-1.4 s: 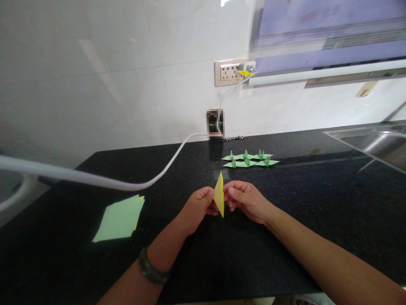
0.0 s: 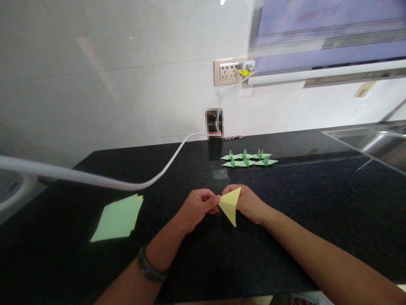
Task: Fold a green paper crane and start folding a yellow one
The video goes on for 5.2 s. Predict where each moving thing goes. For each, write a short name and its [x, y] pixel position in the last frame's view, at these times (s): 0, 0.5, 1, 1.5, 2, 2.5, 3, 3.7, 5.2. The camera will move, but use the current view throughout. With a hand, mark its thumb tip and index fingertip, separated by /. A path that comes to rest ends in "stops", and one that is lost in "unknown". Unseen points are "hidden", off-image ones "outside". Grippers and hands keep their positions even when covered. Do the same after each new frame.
yellow origami paper: [230, 204] [231, 196] [229, 201] [229, 203] [219, 187] [220, 184] [218, 187] [219, 189] [222, 195]
left hand: [221, 197]/[218, 205] [219, 195]/[221, 208] [219, 196]/[222, 211] [219, 197]/[219, 210] [210, 187]/[212, 196] [218, 192]/[218, 192] [221, 197]/[220, 196] [220, 197]/[220, 195] [219, 195]/[215, 204]
right hand: [221, 203]/[224, 202] [222, 201]/[223, 201] [223, 205]/[223, 201] [223, 206]/[221, 195] [234, 176]/[222, 184] [224, 190]/[224, 193] [223, 193]/[221, 190] [228, 188]/[227, 188] [226, 188]/[224, 191]

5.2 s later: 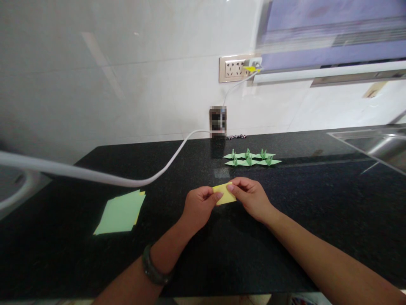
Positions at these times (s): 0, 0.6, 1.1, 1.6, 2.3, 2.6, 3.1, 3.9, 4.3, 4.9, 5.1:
yellow origami paper: [225, 194] [226, 195] [225, 192] [226, 191] [222, 183] [222, 185] [229, 193] [224, 195] [220, 194] stops
left hand: [222, 193]/[218, 202] [218, 191]/[219, 203] [227, 199]/[224, 206] [227, 199]/[224, 206] [222, 194]/[222, 201] [224, 195]/[223, 202] [229, 202]/[227, 211] [224, 195]/[223, 196] [218, 188]/[220, 190] stops
right hand: [229, 187]/[227, 189] [229, 188]/[227, 191] [230, 186]/[229, 188] [232, 183]/[230, 186] [226, 193]/[228, 199] [237, 177]/[234, 180] [241, 174]/[237, 177] [225, 198]/[232, 201] [226, 191]/[226, 185] [226, 191]/[230, 191] [226, 194]/[230, 194]

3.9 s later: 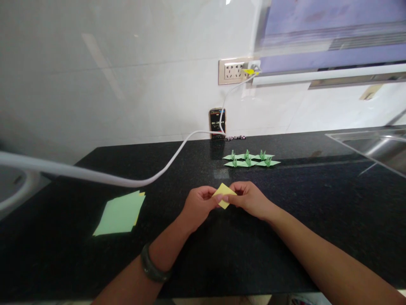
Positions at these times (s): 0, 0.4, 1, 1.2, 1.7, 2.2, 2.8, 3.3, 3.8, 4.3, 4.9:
yellow origami paper: [224, 195] [220, 194] [218, 191] [219, 191] [219, 193] [219, 196] [218, 198] [218, 198] [217, 200] stops
left hand: [224, 195]/[223, 196] [217, 188]/[220, 190] [214, 186]/[219, 188] [215, 187]/[219, 188] [216, 188]/[221, 185] [213, 185]/[219, 188] [214, 187]/[219, 191] [213, 188]/[219, 191] [220, 191]/[218, 194] [216, 187]/[216, 195] [217, 189]/[218, 193]
right hand: [224, 198]/[231, 201] [226, 191]/[226, 185] [226, 191]/[230, 191] [226, 194]/[229, 194] [230, 193]/[221, 185] [232, 199]/[221, 193] [232, 201]/[220, 197] [230, 202]/[219, 198] [227, 204]/[217, 199] [227, 205]/[217, 201] [226, 206]/[216, 203]

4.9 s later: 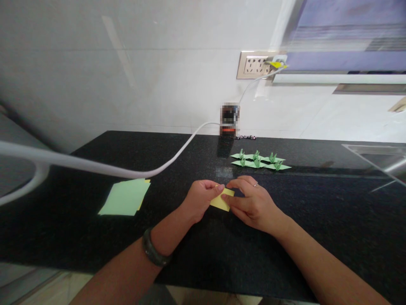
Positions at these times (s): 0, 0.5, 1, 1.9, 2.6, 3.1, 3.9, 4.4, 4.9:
yellow origami paper: [222, 199] [223, 201] [222, 197] [228, 193] [222, 183] [223, 184] [230, 189] stops
left hand: [225, 187]/[224, 191] [227, 188]/[226, 194] [225, 186]/[224, 192] [222, 182]/[222, 192] [220, 183]/[226, 188] [222, 183]/[227, 188] [228, 190]/[235, 192] [224, 182]/[230, 200] [230, 193]/[230, 202]
right hand: [232, 204]/[222, 200] [227, 196]/[230, 205] [224, 201]/[232, 207] [233, 190]/[234, 199] [235, 197]/[230, 188] [236, 199]/[228, 189] [238, 188]/[234, 188] stops

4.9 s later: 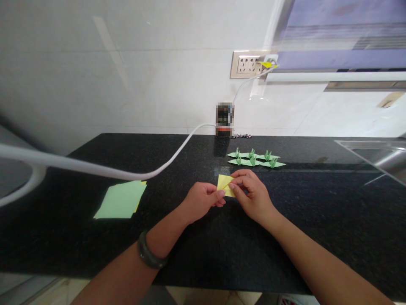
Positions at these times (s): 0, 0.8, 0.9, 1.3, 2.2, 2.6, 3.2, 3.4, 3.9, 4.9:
yellow origami paper: [226, 186] [225, 185] [226, 186] [227, 189] [224, 194] [226, 191] [226, 190] [224, 192] [226, 195] [223, 187]
left hand: [226, 191]/[226, 200] [225, 190]/[225, 199] [224, 190]/[225, 198] [224, 194]/[224, 202] [224, 190]/[221, 193] [221, 184]/[223, 194] [225, 190]/[225, 194] [223, 191]/[221, 197] [226, 196]/[225, 201] [224, 188]/[224, 191]
right hand: [234, 187]/[230, 187] [230, 188]/[231, 175] [229, 189]/[230, 176] [229, 188]/[228, 182] [222, 200]/[224, 203] [224, 197]/[225, 200] [223, 195]/[225, 199] [224, 193]/[225, 198] [229, 187]/[229, 193] [231, 186]/[236, 192]

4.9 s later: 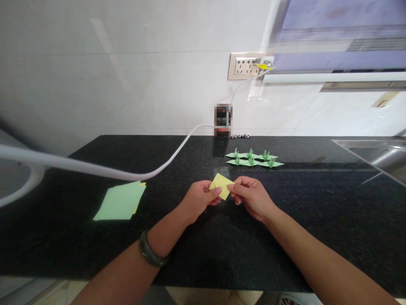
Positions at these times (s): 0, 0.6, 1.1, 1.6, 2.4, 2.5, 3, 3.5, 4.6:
yellow origami paper: [221, 186] [227, 189] [221, 196] [221, 190] [217, 192] stops
left hand: [223, 188]/[222, 191] [222, 188]/[225, 195] [223, 190]/[225, 187] [218, 185]/[221, 181] [216, 182]/[220, 184] stops
right hand: [230, 186]/[234, 192] [230, 191]/[227, 191] [225, 191]/[223, 189] [226, 188]/[226, 188] [227, 197]/[216, 189] [227, 198]/[216, 189] [226, 200]/[216, 191] [224, 190]/[224, 192] [226, 195]/[217, 190]

